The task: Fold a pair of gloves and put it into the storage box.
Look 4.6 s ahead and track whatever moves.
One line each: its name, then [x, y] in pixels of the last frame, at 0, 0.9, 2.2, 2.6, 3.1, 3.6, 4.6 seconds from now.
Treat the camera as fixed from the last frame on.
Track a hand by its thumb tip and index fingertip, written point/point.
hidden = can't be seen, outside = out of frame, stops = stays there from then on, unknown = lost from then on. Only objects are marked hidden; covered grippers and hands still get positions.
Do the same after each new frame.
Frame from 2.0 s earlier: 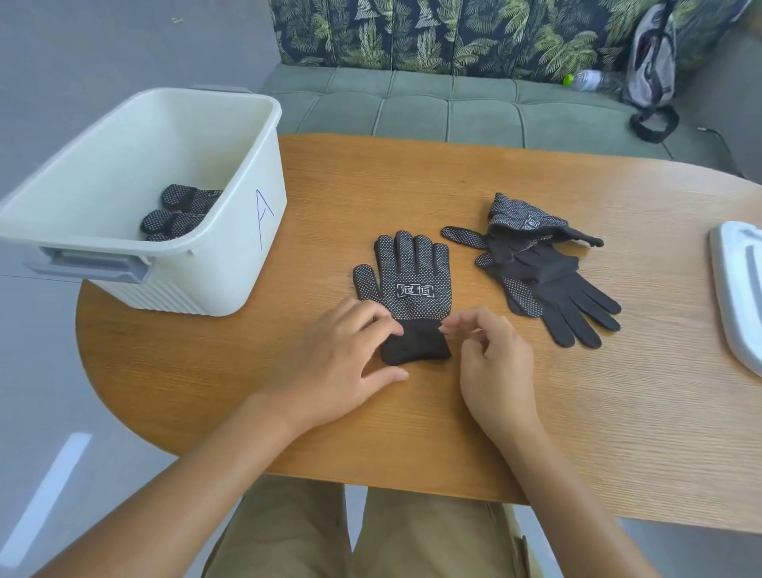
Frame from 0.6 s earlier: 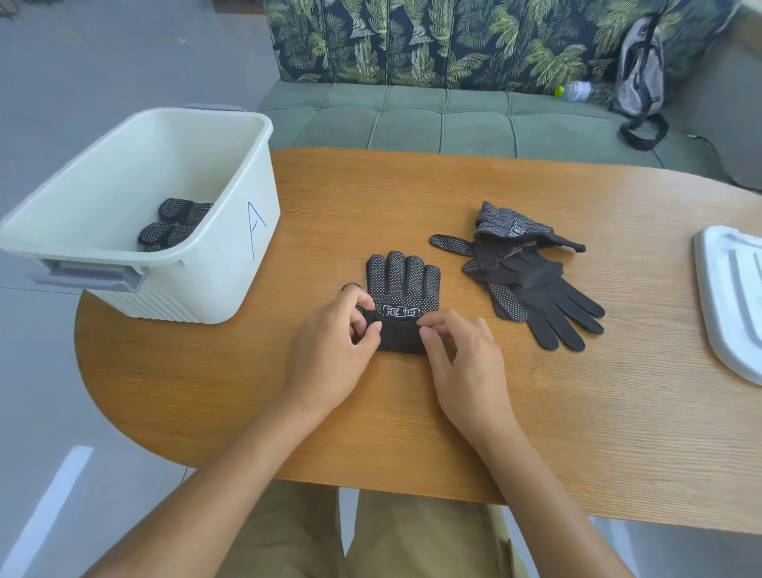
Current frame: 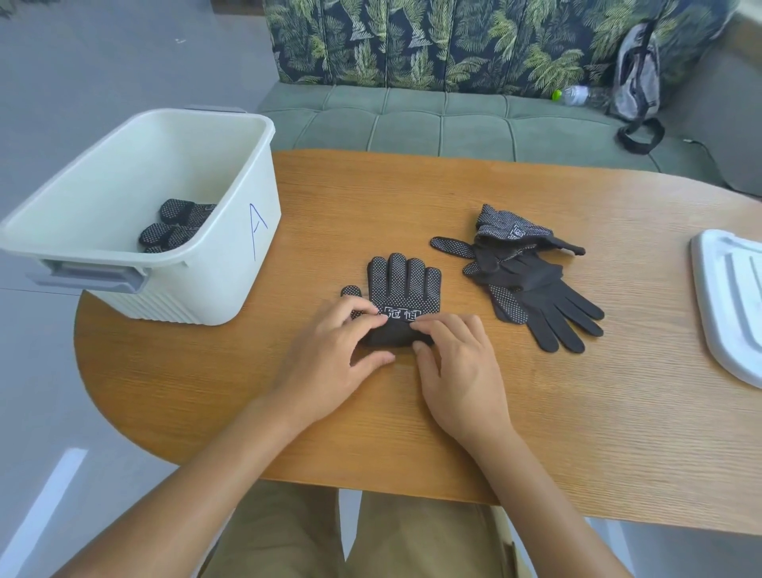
pair of black dotted gloves: [399, 304] [398, 309] [397, 327] [395, 309] [396, 306] [394, 307] [230, 172]
left hand: [391, 352]/[383, 319] [389, 310]/[375, 299] [371, 347]/[375, 322] [378, 296]/[366, 293] [378, 294]/[377, 275] [377, 294]/[385, 287] [216, 155]/[231, 152]
right hand: [422, 343]/[417, 329] [421, 307]/[431, 302] [414, 352]/[423, 312] [416, 294]/[427, 288] [406, 293]/[418, 278] [406, 295]/[412, 286] [267, 156]/[271, 152]

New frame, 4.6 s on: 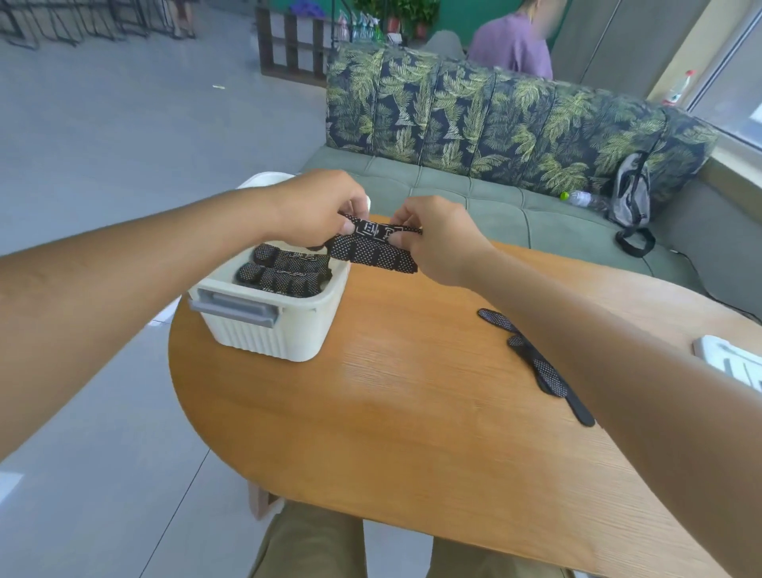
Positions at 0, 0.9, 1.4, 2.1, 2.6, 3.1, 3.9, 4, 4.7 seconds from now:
pair of black dotted gloves: [374, 245] [279, 280] [275, 296] [290, 288] stops
black dotted glove: [562, 384] [562, 384] [562, 384] [562, 384] [562, 384] [572, 364] [508, 299] [487, 337] [454, 386]
black dotted glove: [550, 376] [550, 376] [550, 376] [550, 376] [552, 376] [554, 376] [514, 317] [469, 342] [446, 400]
left hand: [351, 227]/[361, 226] [259, 270]/[275, 266] [260, 286]/[272, 277] [347, 258]/[346, 254] [439, 350]/[434, 347] [426, 373]/[410, 375] [409, 356]/[408, 364] [397, 350]/[401, 349] [395, 345]/[401, 346]
right hand: [392, 234]/[393, 231] [297, 271]/[311, 272] [288, 278]/[286, 273] [369, 241]/[372, 243] [540, 349]/[527, 353] [573, 400]/[587, 404] [550, 260]/[532, 259] [547, 293]/[528, 300] [422, 433]/[416, 369]

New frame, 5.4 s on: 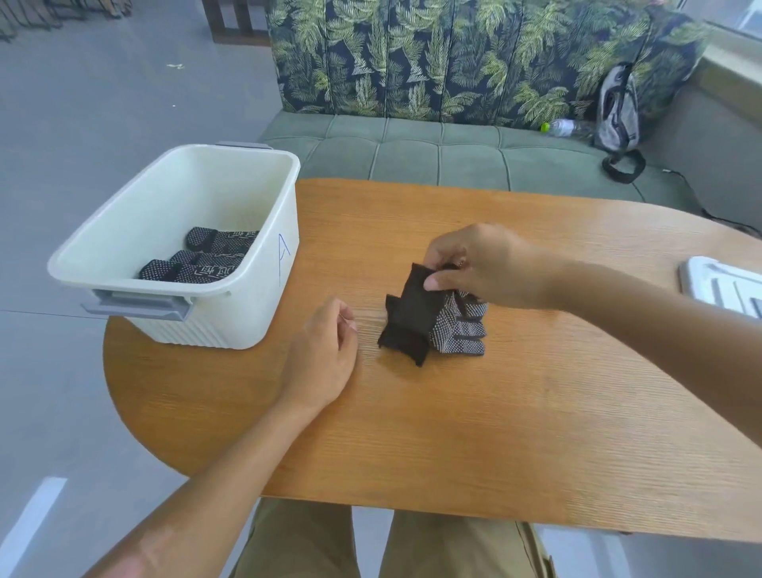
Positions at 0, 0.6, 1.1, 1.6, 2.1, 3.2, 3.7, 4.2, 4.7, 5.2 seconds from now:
black dotted glove: [438, 310] [445, 263] [543, 201] [549, 292] [561, 302] [573, 313] [579, 327] [596, 275] [472, 241] [424, 228]
black dotted glove: [411, 334] [411, 334] [454, 291] [445, 297] [389, 312] [443, 238] [424, 350] [414, 352] stops
left hand: [354, 322]/[354, 321] [382, 300]/[384, 260] [427, 265]/[436, 245] [417, 287]/[411, 291] [355, 316]/[355, 312] [424, 213]/[435, 208] [405, 352]/[396, 361] [355, 347]/[349, 346] [345, 345]/[336, 338] [344, 344]/[334, 337]
right hand: [427, 285]/[435, 281] [472, 227]/[470, 234] [573, 195]/[573, 186] [521, 335]/[515, 310] [579, 344]/[578, 346] [564, 355]/[584, 352] [590, 353]/[643, 369] [605, 268]/[620, 245] [490, 191]/[484, 178] [429, 186]/[420, 174]

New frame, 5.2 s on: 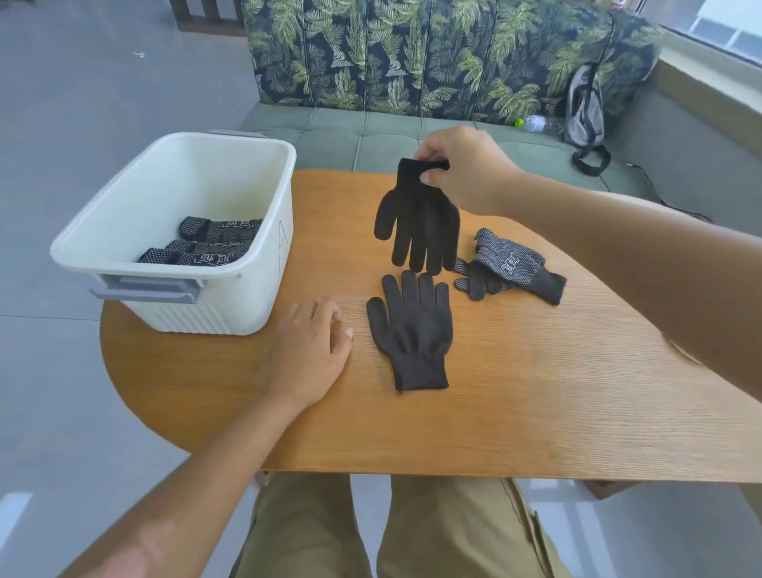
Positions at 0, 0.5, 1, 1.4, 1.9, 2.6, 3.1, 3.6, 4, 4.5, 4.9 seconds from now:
black dotted glove: [420, 214] [416, 240] [411, 322] [414, 325] [419, 263] [413, 323] [416, 325] stops
left hand: [347, 326]/[338, 320] [348, 326]/[338, 319] [347, 327]/[338, 322] [362, 334]/[364, 315] [351, 314]/[348, 298] [345, 322]/[340, 316] [377, 318]/[376, 305] [385, 339]/[390, 329] [408, 389]/[403, 370] [400, 356]/[399, 354] [412, 376]/[414, 338]
right hand: [427, 173]/[417, 162] [426, 215]/[411, 217] [435, 354]/[416, 348] [437, 384]/[417, 359] [439, 238]/[438, 241] [445, 369]/[428, 353] [440, 361]/[431, 345] [429, 367]/[430, 359] [463, 358]/[436, 342] [438, 368]/[430, 346] [440, 354]/[443, 353]

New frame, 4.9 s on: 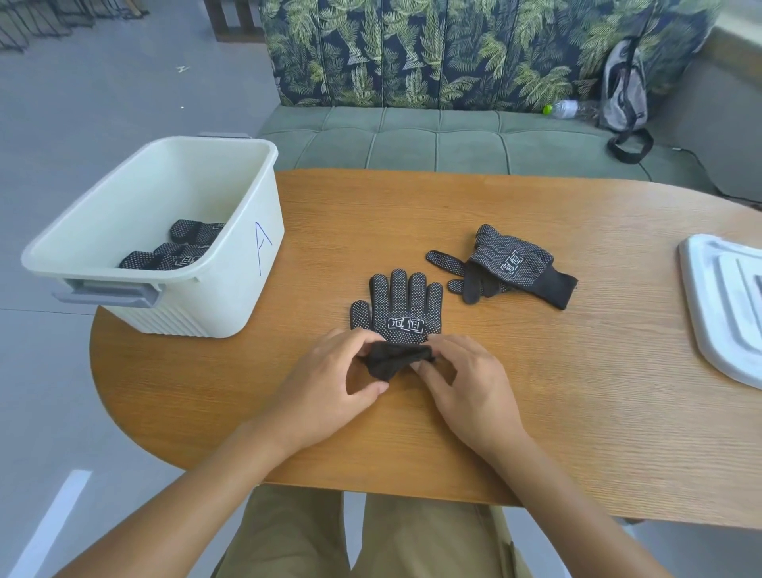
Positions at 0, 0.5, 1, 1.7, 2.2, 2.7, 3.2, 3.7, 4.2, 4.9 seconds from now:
black dotted glove: [399, 327] [402, 319] [404, 318] [405, 321] [407, 318] [407, 330] [400, 332] [396, 313] [397, 314] [373, 266]
black dotted glove: [399, 331] [402, 326] [404, 324] [406, 324] [407, 320] [407, 332] [400, 334] [397, 315] [397, 317] [374, 268]
left hand: [384, 386]/[387, 345] [390, 334]/[375, 338] [389, 337]/[386, 335] [383, 338]/[381, 327] [397, 317]/[386, 297] [390, 352]/[385, 319] [380, 349]/[376, 324] [389, 305]/[369, 307] [390, 307]/[390, 290] [365, 254]/[371, 243]
right hand: [417, 363]/[421, 361] [420, 344]/[437, 358] [418, 359]/[421, 335] [419, 345]/[422, 327] [428, 342]/[430, 326] [424, 343]/[426, 331] [411, 357]/[417, 325] [412, 305]/[422, 304] [408, 306]/[417, 295] [399, 253]/[398, 249]

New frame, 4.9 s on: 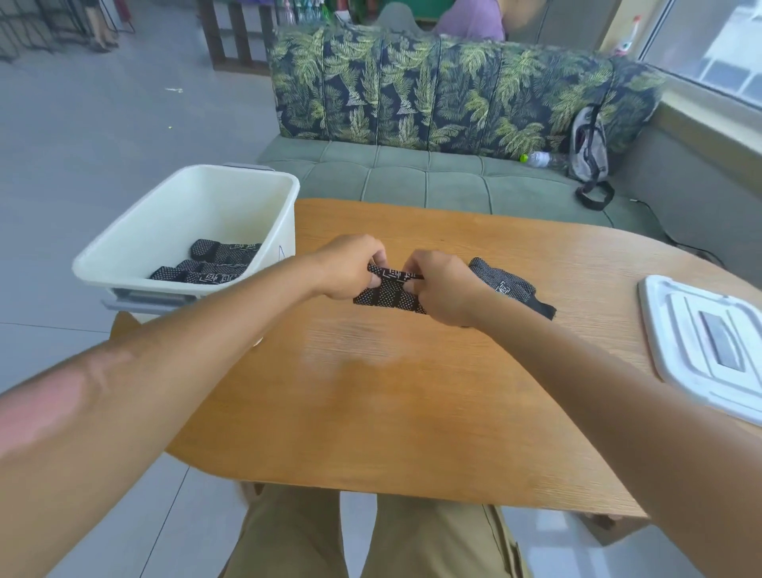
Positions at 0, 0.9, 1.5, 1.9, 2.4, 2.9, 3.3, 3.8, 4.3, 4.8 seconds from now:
black dotted glove: [389, 288] [208, 192] [209, 244] [213, 253] [218, 257] stops
black dotted glove: [389, 291] [209, 196] [210, 246] [213, 254] [218, 257] stops
black dotted glove: [510, 286] [510, 286] [510, 286] [510, 286] [510, 286] [510, 286] [510, 286] [510, 286] [503, 291] [487, 209]
left hand: [381, 278]/[384, 268] [205, 189]/[217, 179] [204, 242]/[212, 231] [210, 261]/[218, 253] [205, 250]/[203, 238] [250, 227]/[244, 225] [350, 304]/[343, 302] [360, 356]/[341, 359] stops
right hand: [410, 279]/[408, 275] [242, 183]/[246, 177] [238, 242]/[245, 245] [231, 262]/[243, 257] [229, 237]/[245, 234] [277, 220]/[276, 215] [382, 323]/[379, 315] [515, 321]/[523, 308] [531, 300]/[546, 303] [513, 171]/[513, 173]

